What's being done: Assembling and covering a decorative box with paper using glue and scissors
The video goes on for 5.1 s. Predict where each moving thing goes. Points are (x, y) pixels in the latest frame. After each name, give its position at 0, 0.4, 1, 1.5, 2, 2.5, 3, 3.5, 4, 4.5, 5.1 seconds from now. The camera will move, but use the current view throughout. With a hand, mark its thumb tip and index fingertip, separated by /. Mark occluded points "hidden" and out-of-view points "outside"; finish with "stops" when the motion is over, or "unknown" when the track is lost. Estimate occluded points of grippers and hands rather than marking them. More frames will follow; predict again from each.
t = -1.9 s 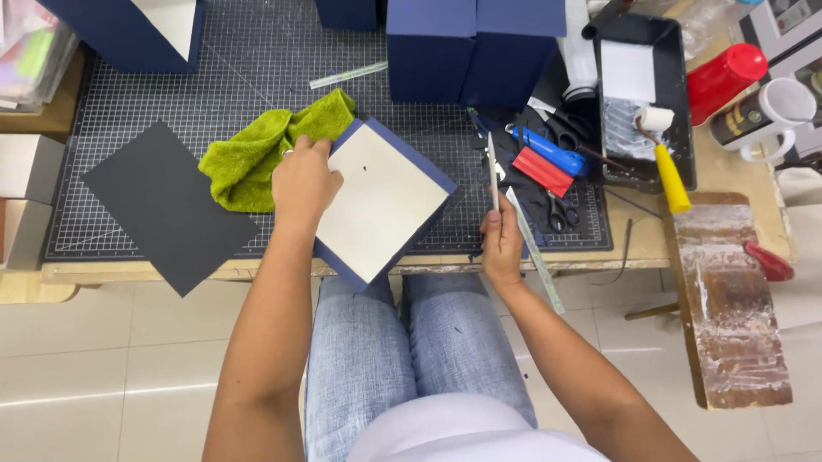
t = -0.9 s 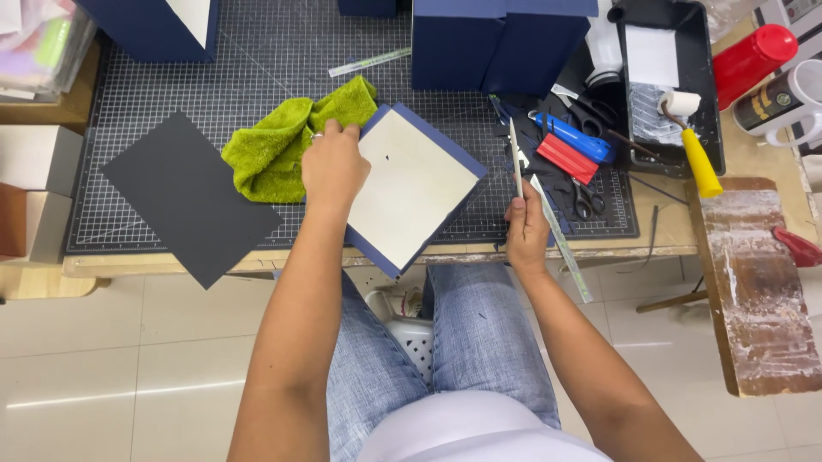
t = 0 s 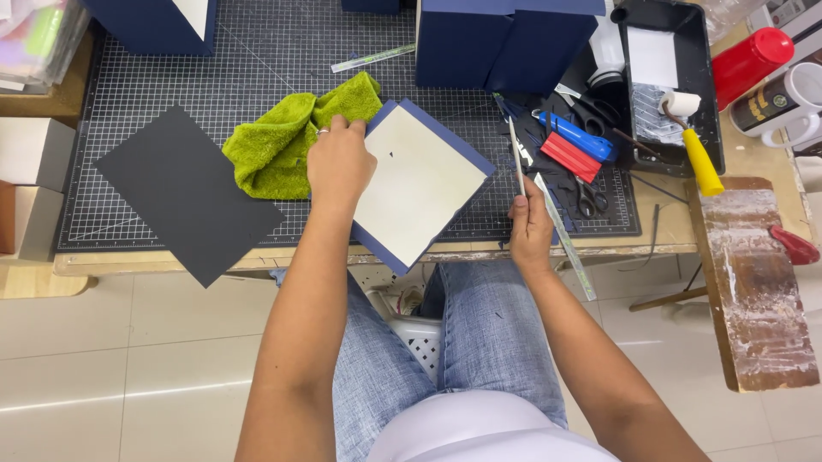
navy paper-covered box with cream panel: (416, 186) (417, 187) (415, 187) (416, 186) (414, 186) (414, 186) (416, 184) (415, 186) (412, 171) (416, 172) (431, 164)
white bone folder: (518, 164) (517, 165) (516, 165) (516, 166) (518, 165) (537, 173) (459, 249) (506, 189) (521, 204) (525, 217) (495, 229)
left hand: (355, 151)/(361, 130) (356, 152)/(360, 129) (357, 155)/(359, 129) (356, 152)/(361, 129) (355, 151)/(360, 129) (355, 151)/(360, 130) (355, 150)/(362, 129) (354, 151)/(361, 132) (348, 129)/(359, 123) (444, 174)/(462, 127) (471, 139)/(468, 110)
right hand: (523, 197)/(520, 176) (522, 197)/(520, 176) (522, 197)/(518, 176) (522, 197)/(518, 175) (522, 197)/(519, 175) (535, 210)/(530, 190) (479, 271)/(465, 253) (526, 228)/(521, 197) (519, 245)/(525, 216) (527, 248)/(530, 220) (504, 250)/(501, 223)

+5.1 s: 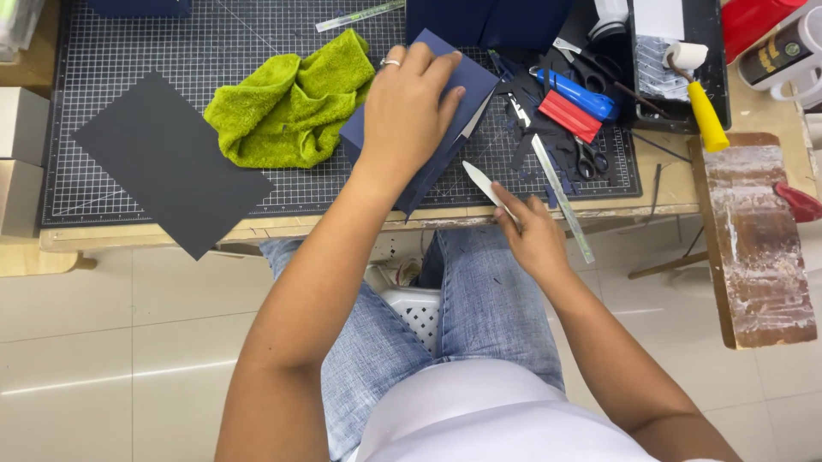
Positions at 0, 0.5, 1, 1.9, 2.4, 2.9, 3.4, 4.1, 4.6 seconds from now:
white bone folder: (489, 190) (485, 163) (469, 175) (450, 191) (464, 172) (453, 190) (473, 173) (467, 182) (470, 175)
right hand: (499, 211)/(496, 184) (492, 183)/(489, 159) (476, 190)/(472, 169) (463, 216)/(455, 185) (470, 186)/(464, 164) (468, 209)/(460, 182) (484, 193)/(478, 169) (482, 204)/(474, 176) (481, 192)/(475, 167)

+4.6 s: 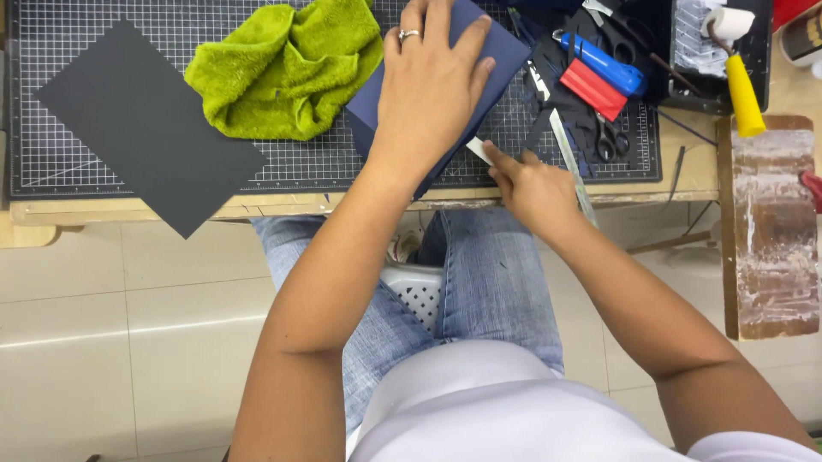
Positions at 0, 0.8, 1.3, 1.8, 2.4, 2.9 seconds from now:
white bone folder: (483, 154) (469, 167) (493, 137) (489, 136) (448, 192) (466, 163)
right hand: (494, 173)/(489, 145) (484, 183)/(472, 157) (502, 158)/(500, 131) (496, 157)/(496, 129) (468, 211)/(461, 180) (472, 188)/(462, 160)

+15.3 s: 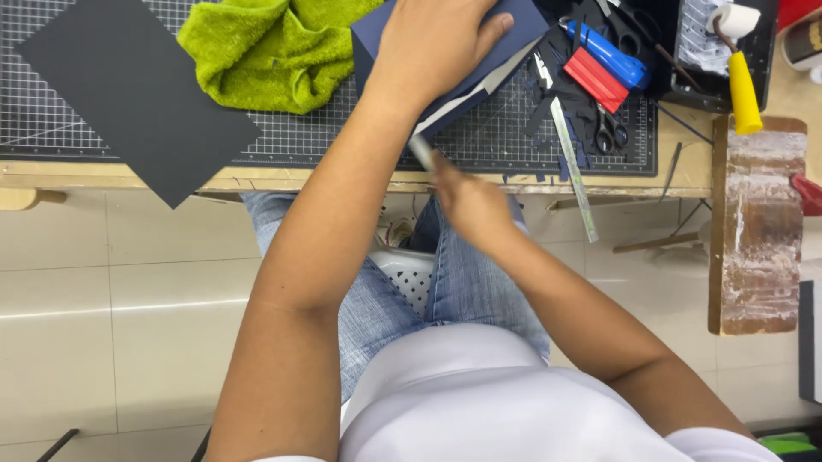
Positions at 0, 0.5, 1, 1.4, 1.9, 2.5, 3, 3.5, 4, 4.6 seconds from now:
white bone folder: (425, 155) (426, 156) (467, 127) (465, 126) (488, 115) (423, 164) (442, 148) (479, 123) (491, 115) (427, 158)
right hand: (438, 183)/(436, 152) (444, 174)/(433, 162) (475, 149)/(476, 125) (480, 146)/(479, 120) (493, 140)/(497, 115) (435, 194)/(435, 163) (457, 171)/(458, 141) (484, 149)/(488, 122) (492, 144)/(500, 117) (436, 190)/(441, 153)

